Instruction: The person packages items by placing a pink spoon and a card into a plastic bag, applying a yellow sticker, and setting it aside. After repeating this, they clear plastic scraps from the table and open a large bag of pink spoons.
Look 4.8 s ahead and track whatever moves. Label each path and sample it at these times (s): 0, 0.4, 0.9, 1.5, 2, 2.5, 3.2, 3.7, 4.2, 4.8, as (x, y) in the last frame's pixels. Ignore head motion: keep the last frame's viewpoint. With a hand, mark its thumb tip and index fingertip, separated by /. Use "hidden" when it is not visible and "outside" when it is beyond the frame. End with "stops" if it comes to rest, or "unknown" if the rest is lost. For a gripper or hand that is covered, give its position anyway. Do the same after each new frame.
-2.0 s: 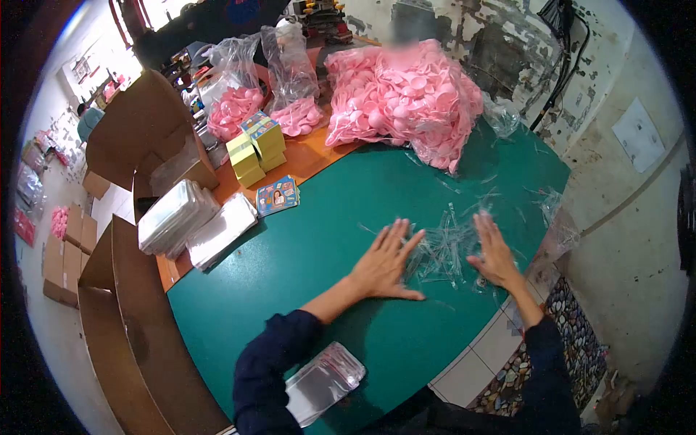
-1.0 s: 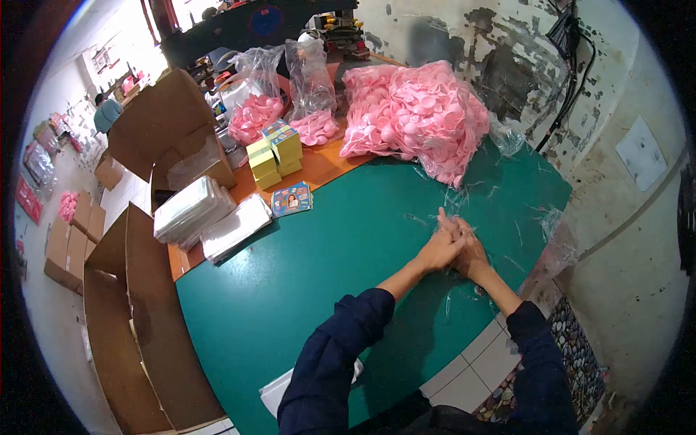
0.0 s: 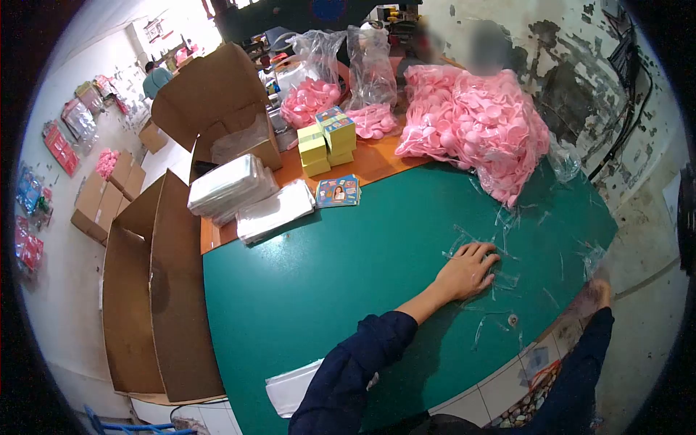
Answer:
bunch of clear plastic scraps: (496, 268) (496, 268) (496, 268) (496, 268) (496, 268) (496, 268) (491, 264) (500, 270) (492, 288) (494, 277)
left hand: (491, 277)/(496, 258) (491, 277)/(496, 258) (490, 276)/(496, 257) (490, 277)/(496, 258) (491, 275)/(496, 256) (487, 263)/(482, 225) (486, 256)/(468, 203) (483, 277)/(481, 225) (446, 340)/(475, 269) (466, 292)/(470, 239)
right hand: (593, 277)/(592, 277) (593, 278)/(593, 275) (595, 281)/(595, 276) (595, 285)/(596, 277) (612, 267)/(614, 255) (541, 226)/(536, 218) (471, 204)/(472, 186) (565, 248)/(567, 239) (501, 346)/(530, 286) (504, 332)/(524, 261)

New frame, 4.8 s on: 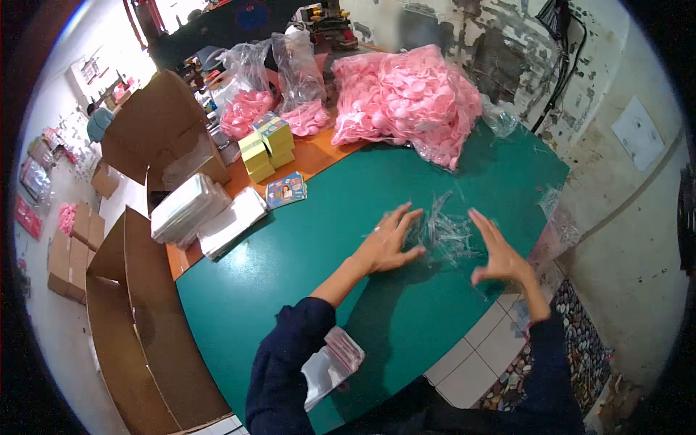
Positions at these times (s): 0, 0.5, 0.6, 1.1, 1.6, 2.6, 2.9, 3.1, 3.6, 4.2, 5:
bunch of clear plastic scraps: (444, 232) (449, 223) (440, 233) (448, 246) (426, 244) (426, 244) (426, 244) (426, 244) (418, 247) (425, 252) (413, 256)
left hand: (423, 254)/(415, 205) (454, 219)/(429, 188) (440, 207)/(417, 185) (428, 201)/(424, 200) (318, 240)/(329, 240) (312, 240)/(325, 237) (319, 241)/(327, 234) (326, 283)/(313, 246) (413, 267)/(394, 216) (422, 253)/(418, 216) (362, 239)/(354, 206)
right hand: (470, 282)/(472, 213) (439, 262)/(445, 199) (429, 261)/(431, 199) (472, 219)/(468, 214) (561, 222)/(561, 222) (562, 212)/(563, 209) (565, 204)/(563, 192) (488, 255)/(484, 217) (440, 213)/(431, 198) (490, 147)/(485, 147) (472, 157)/(471, 150)

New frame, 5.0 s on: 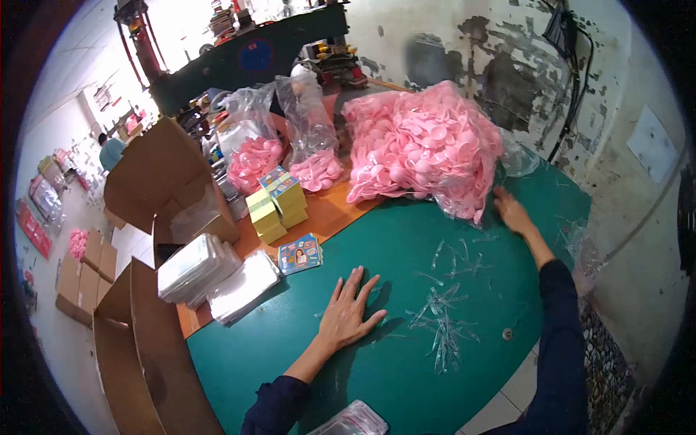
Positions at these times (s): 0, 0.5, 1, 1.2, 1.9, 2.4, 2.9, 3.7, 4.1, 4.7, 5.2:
bunch of clear plastic scraps: (444, 307) (444, 307) (444, 307) (444, 307) (425, 307) (433, 321) (413, 333) (617, 237) (592, 253) (592, 251) hidden
left hand: (384, 313)/(375, 276) (381, 297)/(357, 267) (377, 354)/(370, 303) (351, 371)/(333, 309) (363, 395)/(344, 332) (417, 363)/(396, 305) (377, 322)/(372, 306) outside/(366, 431) outside outside (385, 416)/(398, 409)
right hand: (496, 205)/(495, 196) (489, 237)/(490, 222) (496, 338)/(486, 295) (485, 372)/(494, 311) (418, 298)/(409, 270) (454, 377)/(452, 314) (409, 387)/(400, 341) (614, 233)/(613, 233) (590, 256)/(591, 260) (590, 245)/(591, 245) (428, 333)/(412, 321)

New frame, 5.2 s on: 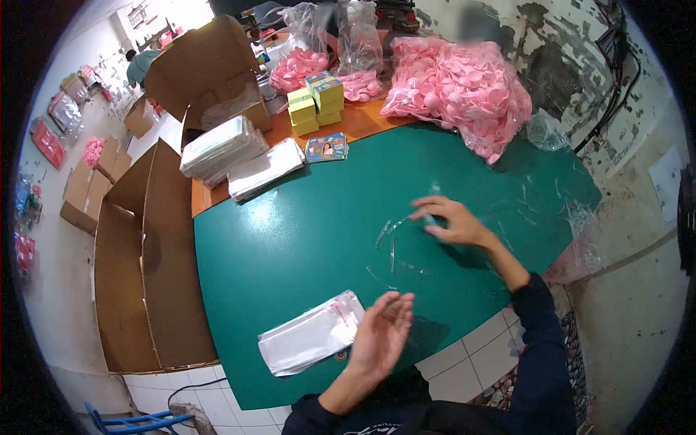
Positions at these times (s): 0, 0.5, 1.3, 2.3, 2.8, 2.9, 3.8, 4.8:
left hand: (378, 301)/(392, 296) (384, 301)/(401, 291) (387, 282)/(379, 261) (310, 348)/(306, 333) (319, 357)/(313, 340) (319, 357)/(313, 341) (285, 369)/(289, 363) (277, 357)/(276, 351)
right hand: (432, 234)/(420, 219) (489, 253)/(474, 237) (436, 320)/(434, 296) (425, 331)/(425, 320) (390, 356)/(399, 326) (381, 349)/(386, 315) (381, 279)/(374, 244) (474, 193)/(483, 175)

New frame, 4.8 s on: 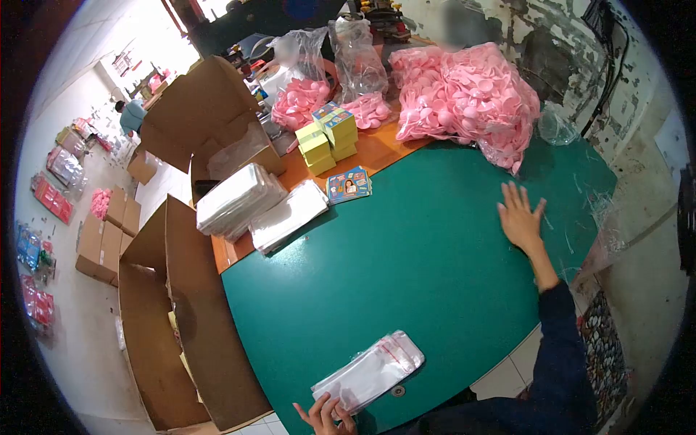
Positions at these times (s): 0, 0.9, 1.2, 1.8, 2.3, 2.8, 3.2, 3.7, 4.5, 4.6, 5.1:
left hand: (337, 405)/(335, 400) (510, 396)/(519, 387) (434, 393)/(434, 379) (382, 396)/(376, 387) (382, 395)/(376, 387) (375, 396)/(370, 389) (375, 396)/(370, 390) (372, 397)/(368, 392) (376, 398)/(373, 394) (372, 395)/(369, 391) (363, 396)/(361, 393)
right hand: (503, 209)/(509, 188) (488, 356)/(486, 353) (479, 372)/(479, 366) (492, 363)/(493, 356) (495, 359)/(496, 351) (510, 349)/(509, 344) (513, 358)/(513, 355) (487, 361)/(490, 354) (480, 379)/(485, 362) (485, 391)/(485, 375) (499, 128)/(509, 96)

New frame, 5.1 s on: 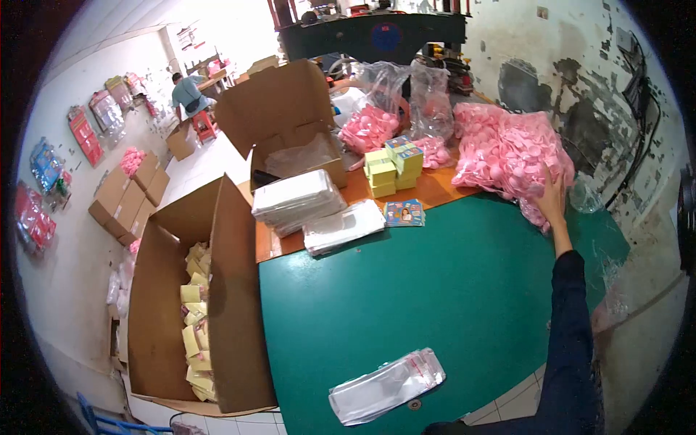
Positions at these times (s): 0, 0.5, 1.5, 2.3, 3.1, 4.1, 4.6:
large clear bag of pink spoons: (527, 153) (482, 190) (316, 299) (307, 287) stops

